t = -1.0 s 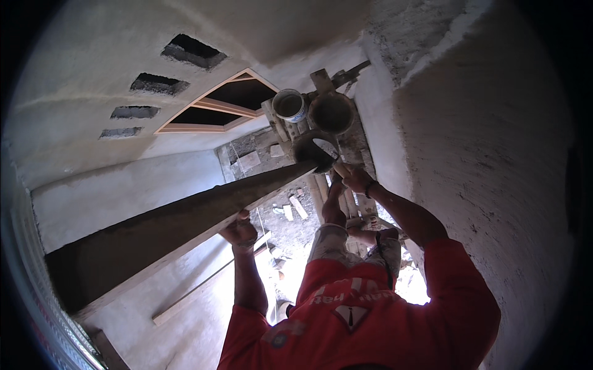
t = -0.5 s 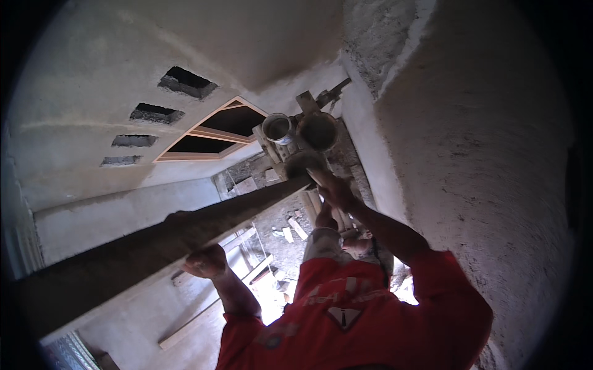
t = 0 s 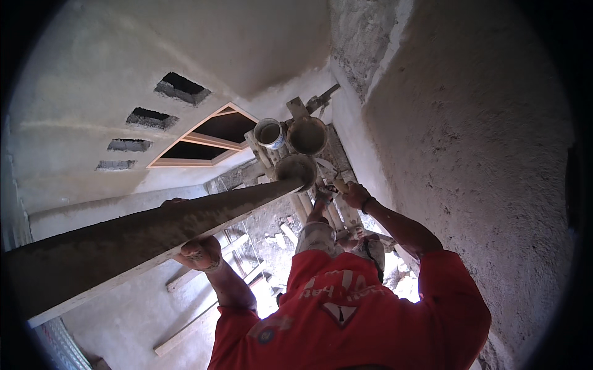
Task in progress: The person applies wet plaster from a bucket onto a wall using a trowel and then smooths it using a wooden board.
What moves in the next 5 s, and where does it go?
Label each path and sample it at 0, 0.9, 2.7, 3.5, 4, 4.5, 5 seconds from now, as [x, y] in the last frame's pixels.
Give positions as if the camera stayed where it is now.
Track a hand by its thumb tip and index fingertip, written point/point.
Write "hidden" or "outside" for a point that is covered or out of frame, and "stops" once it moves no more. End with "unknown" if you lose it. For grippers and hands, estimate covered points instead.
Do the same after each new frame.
long wooden board: [153, 233] [136, 231] [484, 192] [560, 122] hidden hidden hidden
trowel with wooden handle: [335, 187] [305, 132] stops
left hand: [189, 253]/[163, 208] [146, 276]/[127, 206] [435, 73]/[430, 71] unknown
right hand: [343, 194]/[348, 186] [333, 189]/[334, 194] [468, 331]/[475, 346] [503, 331]/[510, 345] [499, 348]/[508, 356] unknown

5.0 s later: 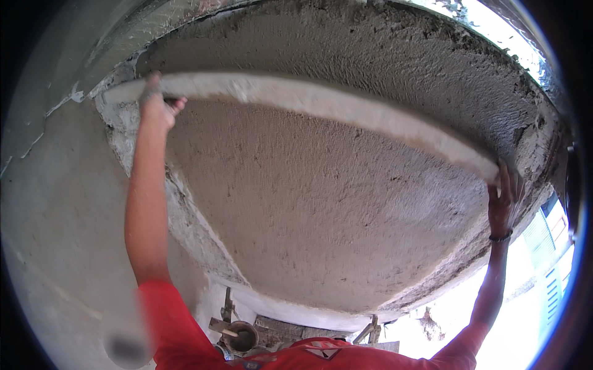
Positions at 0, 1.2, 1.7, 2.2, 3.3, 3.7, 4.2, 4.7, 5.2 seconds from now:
long wooden board: [310, 98] [361, 23] [391, 138] [346, 242] [374, 132] [371, 177] [405, 48] [407, 31] [324, 179]
left hand: [159, 74]/[170, 84] [139, 51]/[147, 55] [195, 102]/[204, 106] [236, 211]/[242, 209] [179, 101]/[186, 102] [230, 132]/[239, 132] [171, 50]/[177, 63] [160, 44]/[171, 52] [227, 153]/[233, 160]
right hand: [495, 182]/[502, 161] [514, 101]/[519, 73] [516, 192]/[522, 173] [449, 270]/[454, 257] [507, 186]/[513, 169] [498, 226]/[506, 216] [534, 127]/[541, 106] [531, 111]/[537, 86] [488, 233]/[495, 220]

